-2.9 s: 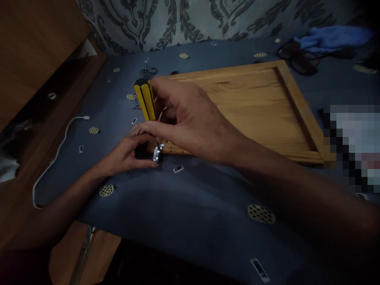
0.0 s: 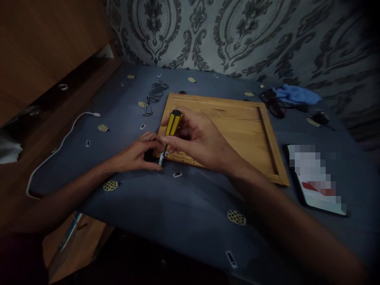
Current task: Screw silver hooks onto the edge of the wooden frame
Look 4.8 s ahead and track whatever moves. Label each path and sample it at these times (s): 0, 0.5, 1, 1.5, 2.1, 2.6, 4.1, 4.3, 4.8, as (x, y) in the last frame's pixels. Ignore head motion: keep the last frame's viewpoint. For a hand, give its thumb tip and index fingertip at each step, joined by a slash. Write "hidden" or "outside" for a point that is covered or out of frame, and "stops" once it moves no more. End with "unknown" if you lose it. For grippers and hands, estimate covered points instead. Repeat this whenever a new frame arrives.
yellow and black screwdriver: (172, 129) (167, 134) (163, 135) (165, 134) (191, 110) (195, 107) (183, 127) stops
left hand: (165, 170)/(165, 154) (164, 171)/(164, 155) (164, 169)/(165, 153) (165, 168)/(164, 154) (163, 169)/(164, 155) (157, 163)/(166, 151) (164, 169)/(166, 153) stops
right hand: (155, 139)/(160, 129) (150, 147)/(162, 140) (151, 146)/(164, 142) (156, 140)/(162, 140) (178, 105)/(185, 115) (183, 102)/(186, 110) (171, 128)/(179, 136) stops

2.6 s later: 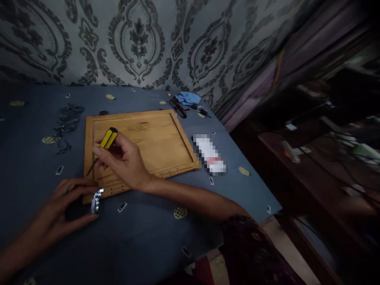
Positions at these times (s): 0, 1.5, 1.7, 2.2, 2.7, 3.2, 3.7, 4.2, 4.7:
yellow and black screwdriver: (105, 145) (94, 174) (97, 173) (97, 172) (95, 174) (91, 180) (92, 180) (80, 181) (99, 178)
left hand: (93, 209)/(100, 191) (101, 215)/(101, 192) stops
right hand: (83, 150)/(99, 148) (76, 184)/(97, 182) (82, 181)/(97, 181) (80, 182)/(99, 182) (78, 183)/(96, 182) (71, 192)/(96, 188) (72, 193)/(94, 189) (54, 198)/(90, 187) (77, 188)/(103, 183)

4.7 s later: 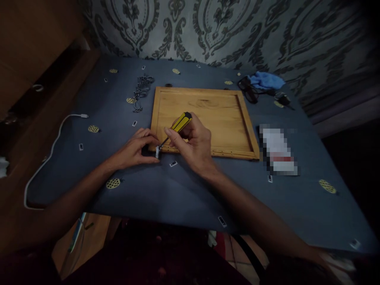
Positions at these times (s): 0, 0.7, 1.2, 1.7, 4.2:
right hand: (163, 129)/(178, 133) (158, 122)/(168, 123) (164, 125)/(172, 127) stops

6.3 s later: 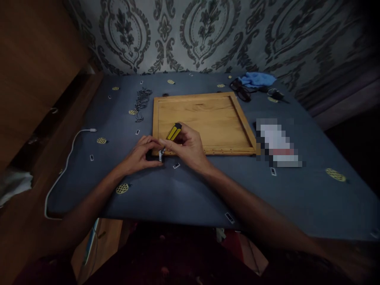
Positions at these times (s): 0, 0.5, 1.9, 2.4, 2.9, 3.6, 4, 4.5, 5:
yellow and black screwdriver: (172, 135) (172, 127) (175, 128) (171, 131) (181, 125) (174, 130) (173, 131) (170, 132) (170, 136)
right hand: (157, 140)/(170, 140) (163, 133)/(166, 133) (165, 131)/(170, 135) (162, 136)/(170, 140) (168, 128)/(179, 134) (163, 133)/(176, 139) (161, 136)/(175, 141) (163, 138)/(163, 139) (157, 140)/(173, 146)

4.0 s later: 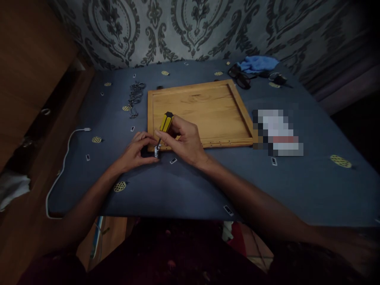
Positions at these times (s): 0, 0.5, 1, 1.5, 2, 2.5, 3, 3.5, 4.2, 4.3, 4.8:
yellow and black screwdriver: (165, 125) (161, 127) (161, 131) (167, 125) (165, 127) (161, 126) (171, 120) (166, 123) (163, 128) (164, 128) (172, 125)
right hand: (152, 131)/(168, 136) (153, 133)/(155, 135) (147, 136)/(166, 141) (153, 129)/(169, 136) (152, 132)/(166, 138) (151, 134)/(162, 139) (156, 126)/(168, 132) (153, 129)/(167, 134) (150, 135)/(159, 136) (151, 134)/(157, 136) (154, 129)/(168, 136)

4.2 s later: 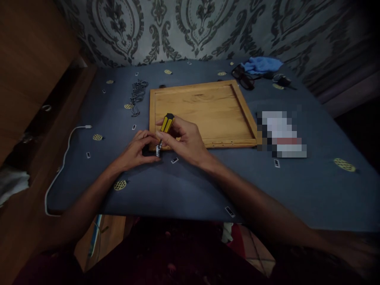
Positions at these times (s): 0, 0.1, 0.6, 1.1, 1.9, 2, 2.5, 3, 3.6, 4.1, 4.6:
yellow and black screwdriver: (166, 126) (167, 126) (176, 123) (171, 125) (168, 125) (169, 125) (171, 128) (171, 126) (165, 127) (163, 129) (171, 123)
right hand: (153, 133)/(161, 135) (154, 132)/(160, 135) (157, 127)/(171, 135) (154, 130)/(168, 137) (156, 131)/(157, 132) (156, 131)/(160, 135) (157, 131)/(166, 137) (156, 130)/(166, 137) (153, 135)/(164, 139) (151, 135)/(166, 140) (156, 130)/(168, 136)

